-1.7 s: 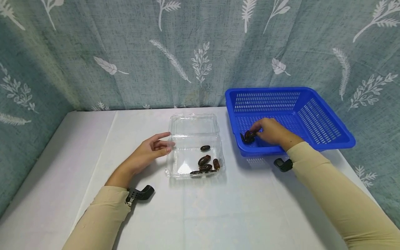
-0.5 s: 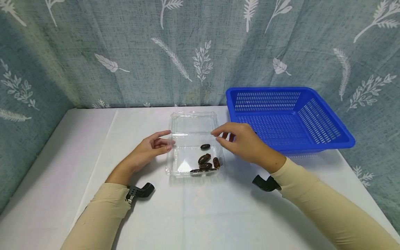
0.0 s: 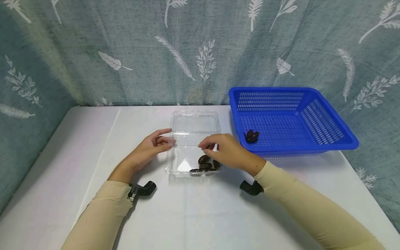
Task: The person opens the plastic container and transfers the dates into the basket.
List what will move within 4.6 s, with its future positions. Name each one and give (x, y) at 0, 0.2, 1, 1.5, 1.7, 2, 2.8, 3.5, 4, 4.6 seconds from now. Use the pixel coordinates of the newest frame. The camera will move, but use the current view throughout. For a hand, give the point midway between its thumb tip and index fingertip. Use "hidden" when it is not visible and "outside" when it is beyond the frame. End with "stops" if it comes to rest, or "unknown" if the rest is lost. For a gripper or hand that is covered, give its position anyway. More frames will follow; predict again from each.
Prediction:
dark brown date: (204, 160) (204, 160) (203, 159) (201, 158) (200, 158) (200, 154) (246, 124) (251, 132) (249, 133) hidden
right hand: (197, 149) (197, 150) (197, 156) (196, 159) (196, 158) (195, 154) (240, 126) (246, 132) (246, 125) (210, 134)

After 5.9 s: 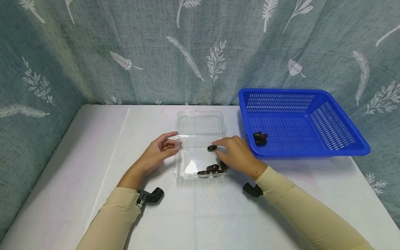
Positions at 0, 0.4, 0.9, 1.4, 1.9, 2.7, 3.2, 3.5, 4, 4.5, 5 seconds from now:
dark brown date: (212, 148) (213, 148) (213, 151) (212, 150) (214, 153) (213, 147) (233, 130) (261, 121) (272, 130) (271, 142) (271, 142)
right hand: (208, 147) (206, 148) (207, 151) (208, 151) (208, 153) (207, 148) (228, 131) (254, 122) (265, 130) (266, 134) (244, 128)

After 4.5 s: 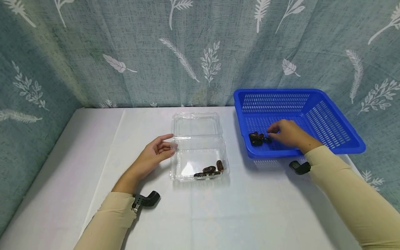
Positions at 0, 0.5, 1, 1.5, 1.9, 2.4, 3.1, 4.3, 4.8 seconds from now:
dark brown date: (200, 175) (200, 175) (200, 175) (200, 175) (200, 175) (199, 176) (203, 156) (272, 129) (271, 139)
right hand: (262, 134) (239, 128) (198, 160) (194, 174) (196, 176) (196, 176) (199, 156) (265, 130) (265, 133)

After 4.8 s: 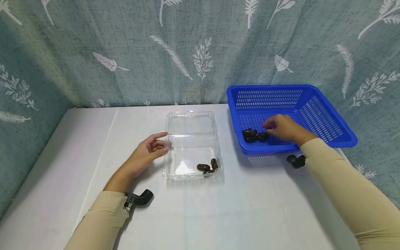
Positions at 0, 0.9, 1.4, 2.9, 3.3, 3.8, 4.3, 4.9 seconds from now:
dark brown date: (203, 167) (203, 167) (201, 167) (232, 129) (258, 123) (254, 121) stops
right hand: (258, 130) (199, 148) (192, 165) (226, 129) (250, 123) (252, 124) (234, 125) (201, 163)

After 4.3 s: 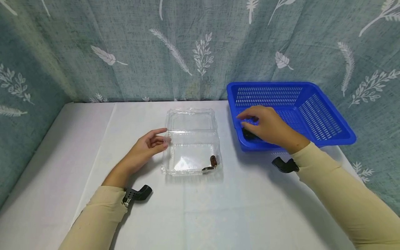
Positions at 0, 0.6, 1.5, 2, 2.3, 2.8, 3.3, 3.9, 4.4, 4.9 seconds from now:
reddish brown date: (213, 160) (213, 160) (213, 160) (213, 159) (212, 160) (220, 137) (256, 125) (259, 123) stops
right hand: (234, 122) (200, 159) (206, 160) (205, 162) (206, 163) (217, 138) (252, 124) (201, 157) (199, 171) (197, 166)

